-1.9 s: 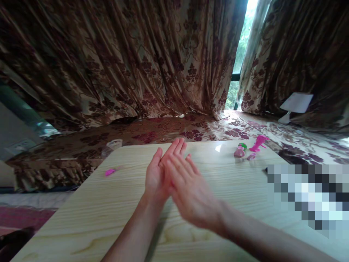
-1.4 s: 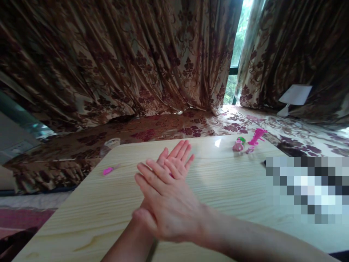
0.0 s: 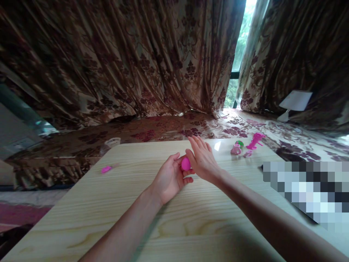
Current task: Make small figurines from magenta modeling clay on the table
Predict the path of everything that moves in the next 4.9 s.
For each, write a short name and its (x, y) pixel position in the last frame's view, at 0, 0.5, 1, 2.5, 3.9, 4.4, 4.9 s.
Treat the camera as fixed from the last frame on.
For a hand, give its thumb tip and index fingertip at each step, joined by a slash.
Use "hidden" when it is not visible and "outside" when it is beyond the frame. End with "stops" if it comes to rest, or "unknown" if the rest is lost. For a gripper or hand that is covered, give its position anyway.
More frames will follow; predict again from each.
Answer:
large magenta clay ball: (185, 164) (188, 166) (189, 169) (188, 173) hidden (133, 168) (133, 168)
left hand: (185, 156)/(194, 156) (191, 167)/(195, 161) (192, 169)/(196, 168) (189, 165)/(193, 174) (143, 158)/(144, 152) (173, 146)/(183, 146) (172, 145)/(187, 141)
right hand: (187, 147)/(187, 135) (193, 171)/(186, 163) (194, 172)/(189, 169) (195, 171)/(189, 170) (210, 152)/(205, 156) (195, 161)/(190, 142) (168, 163)/(167, 144)

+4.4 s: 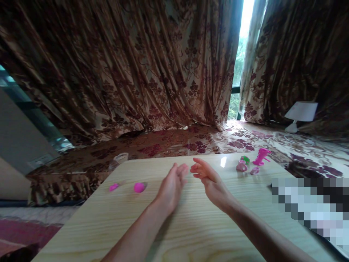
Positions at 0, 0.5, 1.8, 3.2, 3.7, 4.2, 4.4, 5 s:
left hand: (178, 166)/(187, 165) (177, 165)/(192, 160) (180, 167)/(194, 161) (177, 168)/(192, 160) (181, 170)/(189, 161) (190, 174)/(199, 167) (196, 175)/(203, 177) (198, 183)/(202, 175)
right hand: (200, 182)/(194, 162) (173, 185)/(172, 164) (181, 176)/(183, 159) (166, 215)/(163, 187) (163, 207)/(164, 180) (180, 180)/(179, 164) (205, 171)/(201, 162) (202, 186)/(198, 181)

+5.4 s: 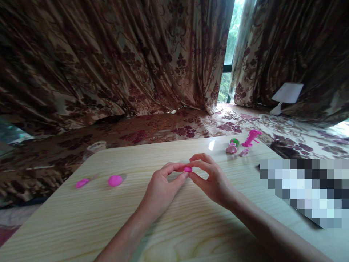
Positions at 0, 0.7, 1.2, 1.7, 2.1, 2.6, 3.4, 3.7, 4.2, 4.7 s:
left hand: (187, 173)/(190, 168) (188, 175)/(190, 171) (187, 174)/(189, 176) (185, 173)/(188, 173) (186, 173)/(188, 173) (187, 172)/(190, 166) (184, 170)/(190, 173) stops
right hand: (191, 174)/(187, 168) (191, 174)/(188, 172) (192, 175)/(189, 175) (192, 173)/(189, 173) (191, 174)/(189, 174) (192, 168)/(189, 168) (191, 172)/(181, 163) (190, 175)/(183, 161) (195, 172)/(180, 167) (191, 173)/(187, 170)

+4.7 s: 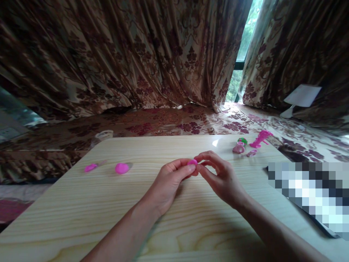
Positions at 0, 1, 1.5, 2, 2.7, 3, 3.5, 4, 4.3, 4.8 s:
small magenta clay piece: (193, 163) (193, 166) (193, 166) (197, 171) (194, 166) (195, 170) (191, 163) (195, 164) stops
left hand: (195, 166)/(199, 165) (196, 166)/(198, 164) (196, 168)/(200, 167) (200, 172)/(204, 169) (197, 168)/(199, 168) (198, 169)/(200, 170) (195, 167)/(196, 166) (195, 167)/(197, 163) (195, 168)/(198, 167) (194, 166)/(197, 162)
right hand: (199, 167)/(195, 163) (205, 162)/(192, 157) (203, 164)/(193, 159) (208, 161)/(189, 162) (204, 163)/(195, 161) (208, 160)/(191, 163) (197, 165)/(195, 165) (198, 166)/(196, 167) (198, 166)/(195, 169) (201, 162)/(196, 167)

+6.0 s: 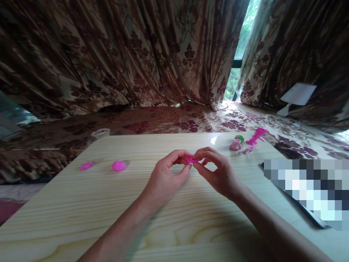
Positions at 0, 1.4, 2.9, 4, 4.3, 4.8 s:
right hand: (196, 165)/(193, 161) (195, 163)/(194, 163) (196, 166)/(187, 152) (202, 159)/(191, 150) (199, 161)/(189, 156) (203, 159)/(186, 156)

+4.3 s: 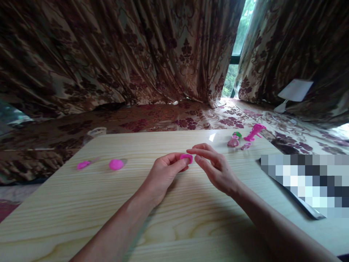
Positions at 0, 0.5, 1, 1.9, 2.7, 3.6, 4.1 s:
small magenta clay piece: (187, 158) (187, 158) (187, 159) (191, 158) (189, 157) (192, 164) (192, 163)
left hand: (189, 161)/(191, 159) (189, 157)/(192, 159) (190, 158)/(193, 157) (192, 160)/(195, 164) (190, 157)/(194, 157) (195, 164)/(197, 166) (193, 163)/(197, 164)
right hand: (197, 158)/(187, 152) (200, 155)/(184, 153) (198, 158)/(183, 152) (204, 152)/(187, 153) (205, 151)/(190, 143) (202, 154)/(185, 158) (201, 156)/(184, 156)

